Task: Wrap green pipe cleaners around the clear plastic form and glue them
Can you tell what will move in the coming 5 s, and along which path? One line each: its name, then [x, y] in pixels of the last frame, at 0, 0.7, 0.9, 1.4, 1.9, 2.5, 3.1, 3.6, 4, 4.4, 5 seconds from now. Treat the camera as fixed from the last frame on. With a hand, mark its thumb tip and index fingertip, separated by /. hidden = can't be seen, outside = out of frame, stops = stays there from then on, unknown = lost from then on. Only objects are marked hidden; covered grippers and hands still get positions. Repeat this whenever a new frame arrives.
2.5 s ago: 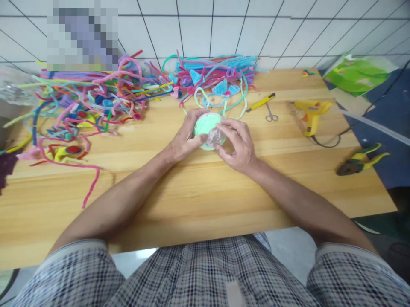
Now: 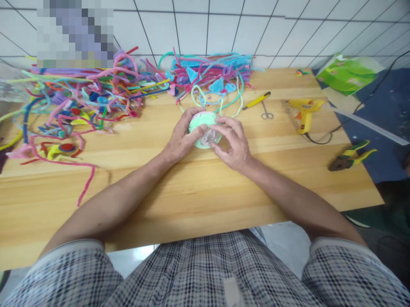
yellow hot glue gun: [306, 109] [306, 109] [306, 109] [306, 109] [284, 111] [234, 114] [241, 102] [242, 122] [246, 124] [243, 121] [243, 120]
left hand: [206, 128]/[204, 112] [206, 128]/[204, 113] [205, 128]/[203, 113] [206, 126]/[201, 108] [207, 125]/[204, 108] [204, 125]/[198, 107] [204, 131]/[197, 109] [204, 130]/[198, 108] stops
right hand: [211, 145]/[207, 126] [211, 144]/[206, 126] [213, 143]/[214, 121] [292, 120]/[302, 116] unknown

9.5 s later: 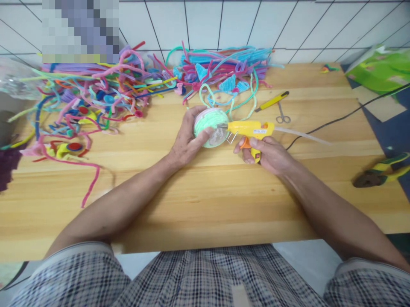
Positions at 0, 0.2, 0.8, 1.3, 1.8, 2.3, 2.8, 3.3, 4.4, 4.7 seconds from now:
right hand: [248, 138]/[243, 148] [247, 138]/[239, 147] [243, 139]/[235, 147] [242, 138]/[235, 148] [247, 137]/[238, 146] [246, 137]/[239, 148] [244, 138]/[238, 149] [247, 139]/[238, 145] [248, 139]/[242, 149] [247, 139]/[242, 149]

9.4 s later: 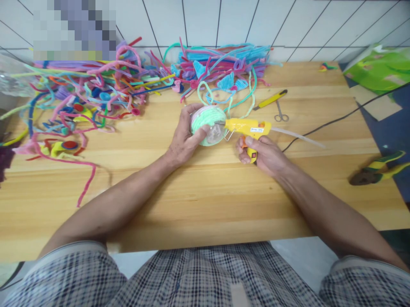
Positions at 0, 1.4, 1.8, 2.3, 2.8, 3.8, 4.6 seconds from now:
yellow hot glue gun: [249, 129] [251, 131] [252, 140] stops
right hand: [244, 138]/[240, 147] [240, 139]/[244, 152] [238, 148]/[249, 149] [243, 148]/[257, 154] [244, 149]/[254, 154] [243, 149]/[253, 153] [240, 148]/[251, 153]

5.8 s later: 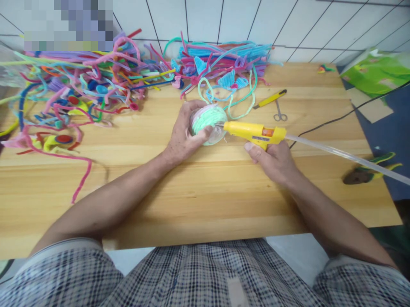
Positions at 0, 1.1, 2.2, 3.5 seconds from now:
yellow hot glue gun: [256, 135] [258, 132] [257, 132] [265, 128]
right hand: [241, 142]/[249, 152] [242, 141]/[258, 159] [244, 142]/[258, 159] [245, 137]/[260, 150]

